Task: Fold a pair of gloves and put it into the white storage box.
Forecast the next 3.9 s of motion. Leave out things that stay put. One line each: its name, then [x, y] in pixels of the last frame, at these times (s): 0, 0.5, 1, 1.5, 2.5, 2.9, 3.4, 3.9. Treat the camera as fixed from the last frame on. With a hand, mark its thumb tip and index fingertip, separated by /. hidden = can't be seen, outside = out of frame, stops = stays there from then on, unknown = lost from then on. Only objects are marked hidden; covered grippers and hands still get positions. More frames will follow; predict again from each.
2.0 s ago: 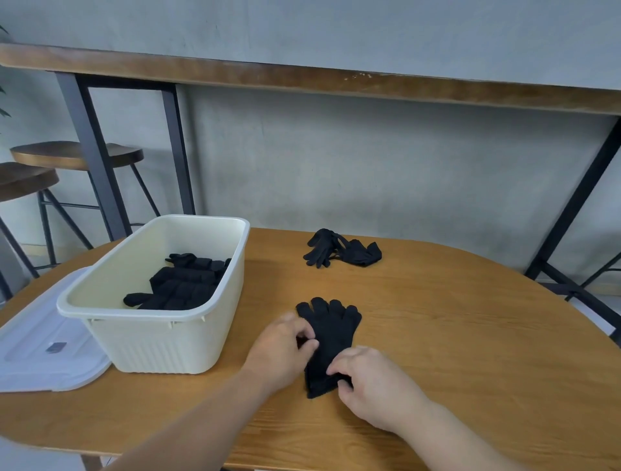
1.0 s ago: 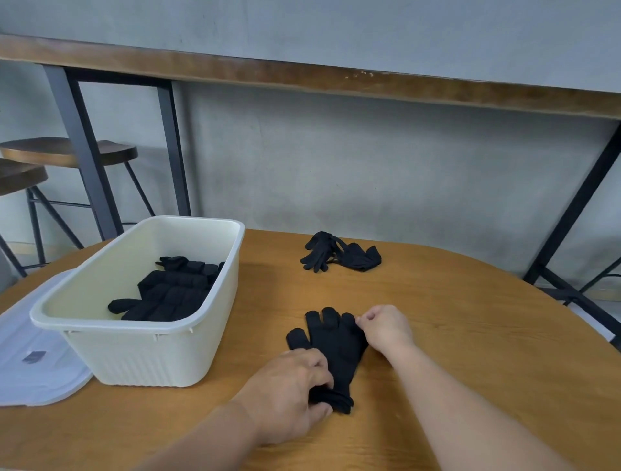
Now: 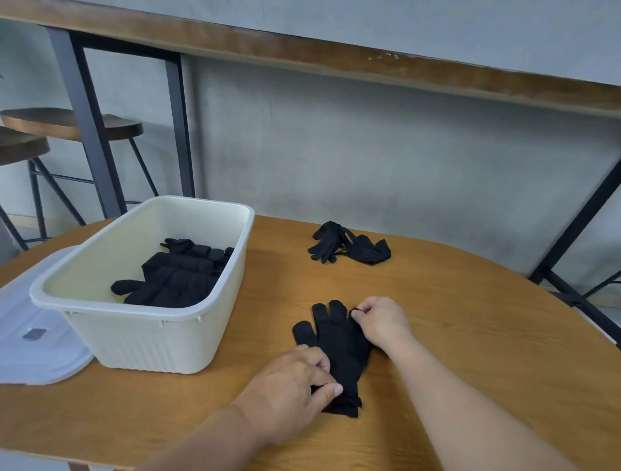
left hand: [348, 380]/[344, 389] [344, 387]/[348, 376] [343, 386]/[347, 376] [343, 385]/[347, 374] [340, 389]/[344, 378] [340, 388]/[346, 379] [330, 412]/[337, 383] [335, 411]/[339, 382]
right hand: [354, 310]/[355, 316] [352, 293]/[352, 297] [334, 299]/[334, 301] [343, 290]/[344, 292] [343, 301]/[337, 308] [361, 319]/[352, 321] [341, 403]/[339, 389] [333, 408]/[326, 392]

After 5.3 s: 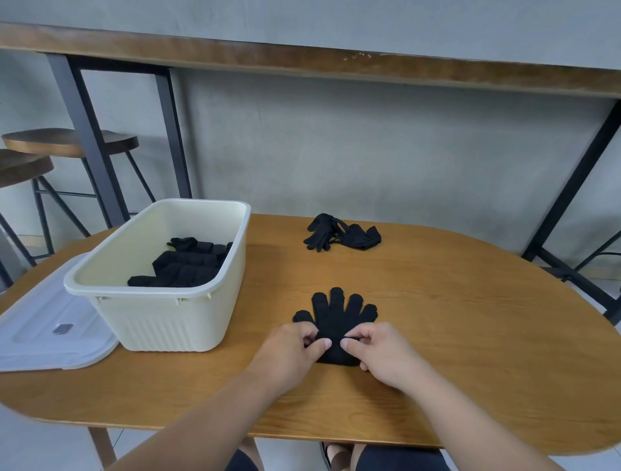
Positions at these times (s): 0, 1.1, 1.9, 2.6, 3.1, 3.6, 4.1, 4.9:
pair of black knit gloves: [335, 328] [337, 331] [337, 328] [343, 330] [341, 326] [345, 318] [313, 247] [165, 290]
left hand: [330, 338]/[320, 347] [330, 347]/[335, 337] [330, 321]/[329, 327] [332, 322]/[335, 319] [336, 309]/[334, 313] [344, 323]/[329, 316] [301, 249]/[300, 242] [160, 294]/[154, 292]
right hand: [341, 337]/[339, 342] [342, 351]/[329, 335] [343, 324]/[336, 330] [350, 328]/[344, 334] [348, 316]/[341, 319] [342, 329]/[338, 316] [321, 253]/[317, 262] [176, 301]/[184, 295]

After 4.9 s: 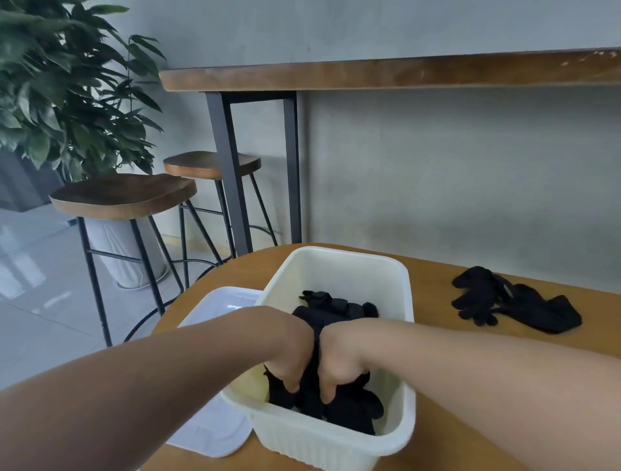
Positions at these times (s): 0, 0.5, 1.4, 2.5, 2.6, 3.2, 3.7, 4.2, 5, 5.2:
pair of black knit gloves: [315, 390] [313, 395] [325, 400] stops
black knit glove: [540, 309] [540, 309] hidden [534, 312] [532, 314] [568, 325] [608, 346] outside [528, 451] outside
left hand: [302, 381]/[292, 369] [287, 374]/[290, 364] [323, 278]/[318, 283] [529, 301]/[528, 305] [535, 301]/[536, 306] [587, 295]/[608, 262] outside outside outside outside
right hand: [321, 398]/[324, 380] [319, 396]/[339, 395] [406, 260]/[427, 274] [591, 303]/[593, 322] [576, 300]/[587, 320] [597, 296]/[607, 305] outside outside outside outside

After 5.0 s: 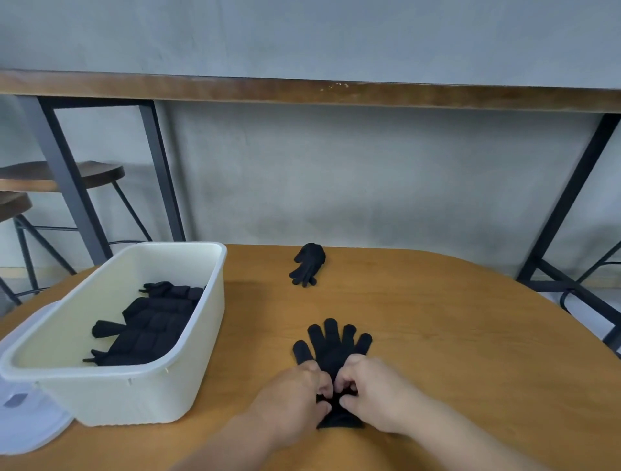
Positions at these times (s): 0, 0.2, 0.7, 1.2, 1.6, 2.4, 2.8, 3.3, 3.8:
black knit glove: [334, 367] [334, 384] [333, 373] stops
black knit glove: [309, 263] [309, 263] [310, 262] [316, 262] [330, 248] [354, 296] [345, 289] [336, 362] [329, 369]
left hand: [333, 401]/[333, 393] [332, 362]/[333, 372] [302, 241]/[304, 246] [322, 241]/[321, 241] [339, 227]/[341, 225] [338, 262]/[329, 264] [338, 249]/[333, 251] [314, 397]/[326, 391] [324, 415]/[321, 371]
right hand: [339, 395]/[332, 390] [336, 372]/[335, 378] [337, 257]/[332, 262] [328, 245]/[332, 235] [347, 223]/[342, 212] [343, 262]/[344, 259] [352, 255]/[349, 252] [337, 400]/[322, 391] [324, 387]/[319, 381]

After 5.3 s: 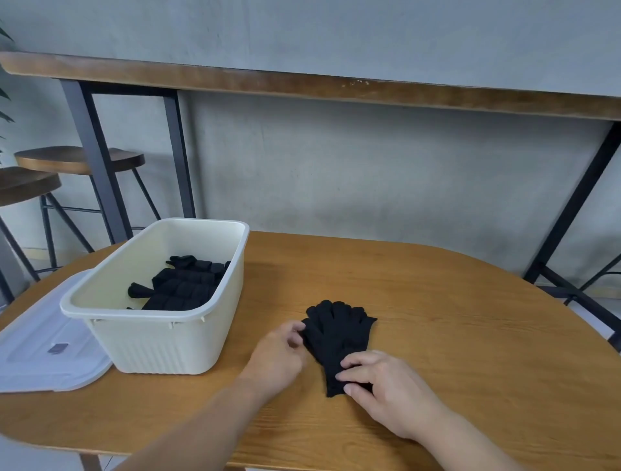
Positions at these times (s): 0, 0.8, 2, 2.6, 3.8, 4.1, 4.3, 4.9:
left hand: [302, 347]/[308, 325] [297, 328]/[298, 326] [332, 304]/[317, 319] [316, 309]/[315, 313] [353, 296]/[351, 286] [362, 303]/[371, 298] [360, 305]/[360, 296] [373, 319]/[373, 319]

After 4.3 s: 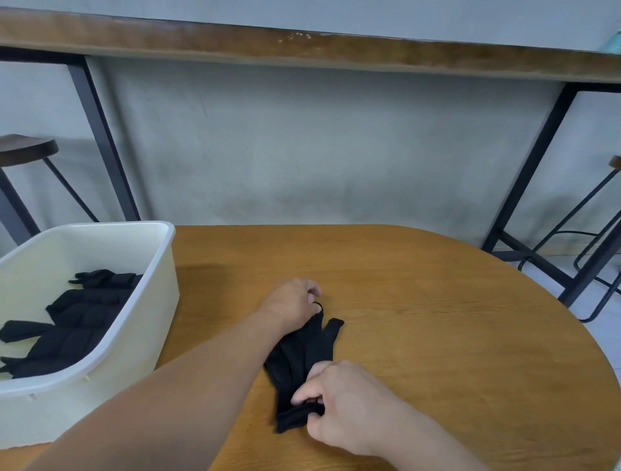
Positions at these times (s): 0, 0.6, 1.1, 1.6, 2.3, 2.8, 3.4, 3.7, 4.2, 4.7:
black knit glove: [299, 365] [299, 365] [298, 361] [303, 366] [298, 368] [295, 358] [296, 360] [297, 361] [294, 377] [295, 370]
black knit glove: [301, 358] [302, 366] [297, 359] [302, 364] [297, 366] [294, 355] [294, 358] [296, 359] [293, 376] [294, 369]
left hand: [319, 306]/[320, 295] [335, 322]/[334, 321] [297, 415]/[301, 405] [294, 414]/[302, 397] [293, 381]/[293, 388] [285, 356]/[281, 360] [284, 367]/[287, 372] [284, 367]/[285, 370] [281, 391]/[285, 382] [285, 361]/[280, 362]
right hand: [307, 406]/[284, 395] [308, 412]/[283, 394] [309, 418]/[291, 411] [300, 434]/[300, 409] [306, 384]/[312, 394] [300, 355]/[319, 375] [300, 365]/[314, 373] [300, 391]/[282, 371] [302, 397]/[289, 398] [303, 366]/[305, 361]

